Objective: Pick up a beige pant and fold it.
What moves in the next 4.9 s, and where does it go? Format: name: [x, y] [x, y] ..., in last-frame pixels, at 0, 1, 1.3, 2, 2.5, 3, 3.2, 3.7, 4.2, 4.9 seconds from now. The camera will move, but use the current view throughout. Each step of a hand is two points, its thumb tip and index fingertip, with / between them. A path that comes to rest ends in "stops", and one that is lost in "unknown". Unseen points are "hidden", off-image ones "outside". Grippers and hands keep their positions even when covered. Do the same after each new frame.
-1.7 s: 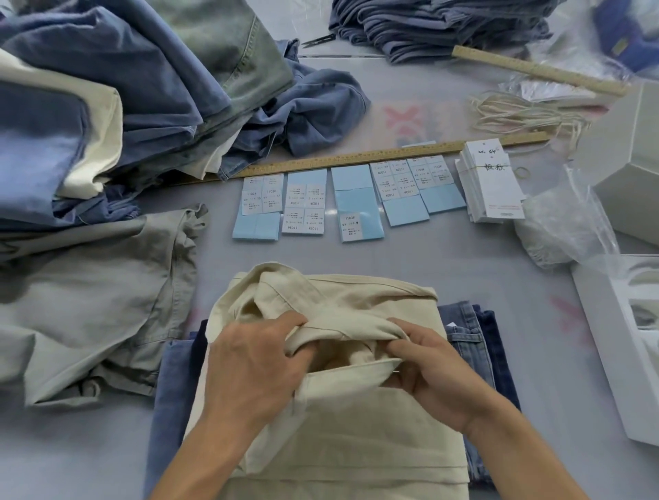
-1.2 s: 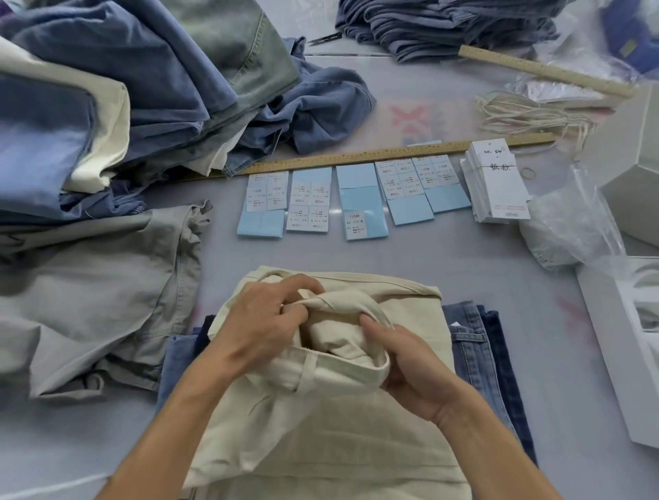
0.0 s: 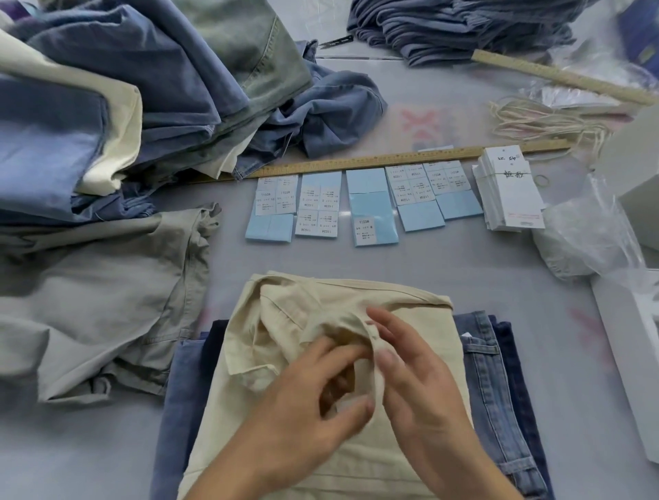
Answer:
beige pants: [329, 390] [337, 398] [339, 398] [337, 410] [336, 422] [344, 427] [343, 431] [340, 413] [339, 422] [339, 418]
left hand: [378, 405]/[384, 357] [373, 361]/[374, 361] [341, 355]/[352, 360] [346, 369]/[352, 371] [338, 393]/[347, 388] [349, 430]/[352, 398] [331, 406]/[330, 380] [292, 333]/[254, 324] [286, 320]/[257, 306] [450, 391]/[396, 326]
right hand: [366, 352]/[366, 312] [412, 350]/[409, 328] [396, 353]/[382, 333] [358, 388]/[357, 375] [357, 381]/[357, 395] [362, 386]/[367, 394] [366, 388]/[366, 397] [405, 433]/[401, 409] [439, 400]/[437, 396] [448, 412]/[433, 401]

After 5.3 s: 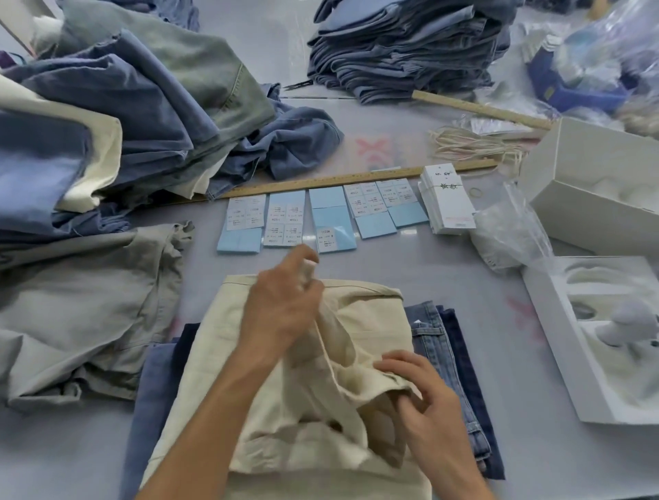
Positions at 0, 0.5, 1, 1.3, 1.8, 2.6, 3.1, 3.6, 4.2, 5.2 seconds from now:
beige pants: [299, 392] [296, 381] [305, 393] [299, 391] [286, 380] [310, 381] [307, 387] [305, 377] [304, 352] [304, 352]
left hand: [313, 277]/[314, 259] [235, 216]/[225, 215] [310, 239]/[286, 237] [313, 248]/[297, 263] [178, 141]/[181, 157] [391, 241]/[386, 282] [348, 329]/[343, 291] [361, 429]/[373, 432] [361, 401]/[369, 375] [260, 323]/[261, 305]
right hand: [394, 398]/[374, 370] [403, 405]/[385, 383] [327, 454]/[306, 366] [340, 484]/[335, 372] [333, 411]/[312, 375] [379, 338]/[381, 379] [442, 346]/[437, 327] [406, 368]/[407, 359] [429, 304]/[431, 278] [346, 322]/[349, 314]

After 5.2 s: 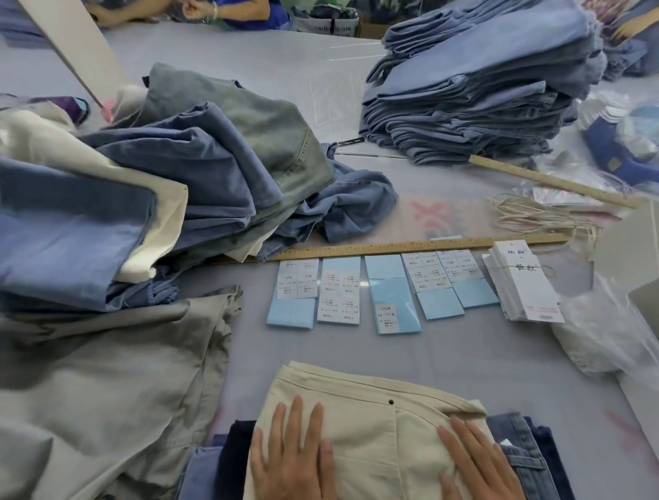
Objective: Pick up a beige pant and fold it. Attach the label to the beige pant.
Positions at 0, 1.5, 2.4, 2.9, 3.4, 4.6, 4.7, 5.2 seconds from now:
blue sticker sheet: [295, 294] [300, 312] [305, 315] [316, 289] [321, 355] [304, 316] [302, 317] [298, 319]
left hand: [322, 433]/[319, 404] [294, 324]/[282, 309] [300, 346]/[314, 335] [271, 335]/[264, 318] [296, 316]/[295, 286] [259, 308]/[259, 292] [281, 312]/[280, 295] [372, 351]/[378, 321]
right hand: [443, 459]/[430, 431] [316, 344]/[314, 329] [335, 341]/[338, 320] [348, 278]/[345, 275] [344, 364]/[333, 363] [328, 311]/[331, 288] [325, 305]/[333, 287] [445, 311]/[462, 299]

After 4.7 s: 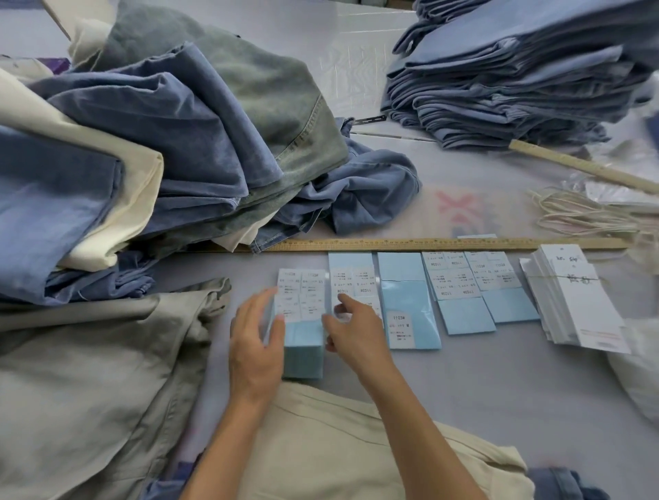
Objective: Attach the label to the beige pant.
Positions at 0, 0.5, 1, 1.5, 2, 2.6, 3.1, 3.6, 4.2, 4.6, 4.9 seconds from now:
blue sticker sheet with one label: [408, 300] [408, 300] [396, 289] stops
blue sticker sheet: [501, 287] [501, 287] [501, 289] [501, 296] [508, 300] [506, 316] [509, 312] [507, 315] [508, 319] stops
left hand: [275, 315]/[276, 294] [382, 368]/[393, 333] [375, 337]/[393, 321] [435, 352]/[447, 328] [439, 351]/[446, 327] [505, 322]/[507, 313] [523, 326]/[515, 323] [515, 323]/[515, 319] [509, 332]/[513, 333] [522, 330]/[521, 325] [494, 317]/[507, 311]
right hand: [329, 309]/[341, 287] [476, 326]/[497, 312] [499, 339]/[497, 315] [482, 328]/[535, 318] [501, 326]/[526, 324] [515, 358]/[510, 346] [534, 357]/[531, 346] [530, 335]/[528, 336] [531, 330]/[534, 323] [530, 333]/[541, 327] [546, 344]/[541, 332]

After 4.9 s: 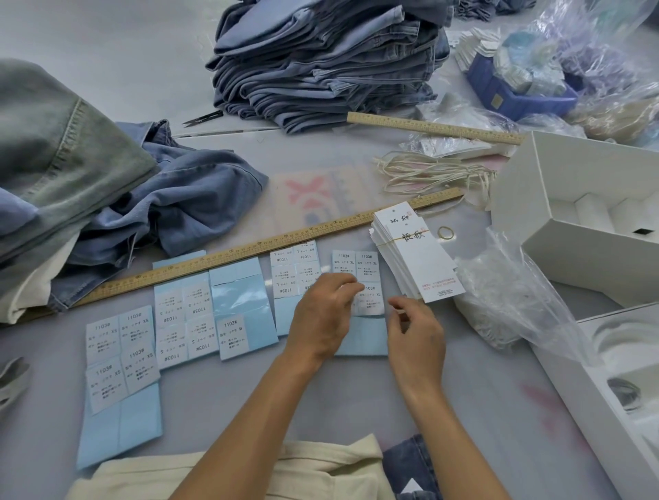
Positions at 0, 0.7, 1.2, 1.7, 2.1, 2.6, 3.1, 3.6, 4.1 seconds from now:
small white sticker label: hidden hidden hidden hidden [346, 294] [348, 294] [350, 294] [356, 291] [383, 255]
left hand: [346, 300]/[356, 289] [327, 306]/[326, 300] [326, 308]/[326, 304] [330, 303]/[331, 301] [344, 297]/[345, 295] [343, 300]/[344, 298] [348, 297]/[350, 297] [330, 307]/[335, 307] [322, 308]/[329, 310]
right hand: [395, 311]/[389, 300] [345, 308]/[346, 304] [344, 307]/[343, 299] [345, 301]/[342, 295] [352, 291]/[347, 289] [351, 292]/[347, 286] [351, 298]/[349, 294] [367, 288]/[362, 290] [404, 251]/[400, 254]

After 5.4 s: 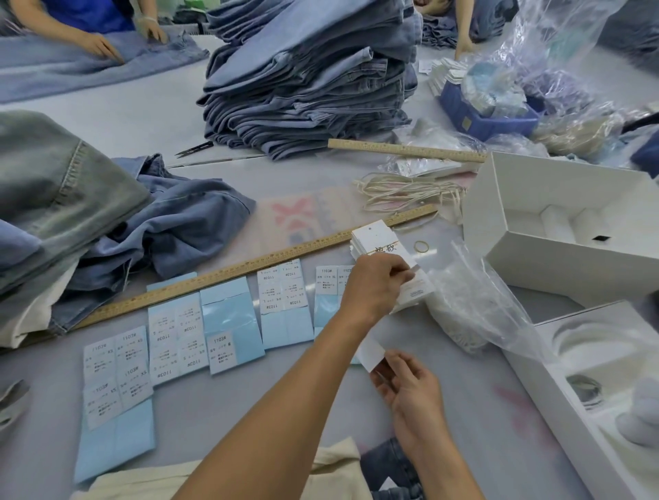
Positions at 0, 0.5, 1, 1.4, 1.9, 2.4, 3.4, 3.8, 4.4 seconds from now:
small white sticker label: [370, 353] [370, 337] [368, 331] [364, 366] outside outside outside [353, 403] [448, 321]
white paper hang tag: [391, 258] [382, 224] [147, 367] outside outside outside outside [337, 454] [480, 327]
left hand: [405, 269]/[406, 272] [372, 215]/[371, 221] [236, 318]/[229, 314] outside [275, 481]/[259, 498] [259, 496]/outside outside/[250, 483] [347, 405]/[345, 392] [441, 317]/[433, 294]
right hand: [386, 355]/[381, 356] [389, 344]/[385, 346] [394, 339]/[388, 340] [397, 376]/[391, 378] outside outside outside [474, 321]/[468, 304] [495, 316]/[472, 289]

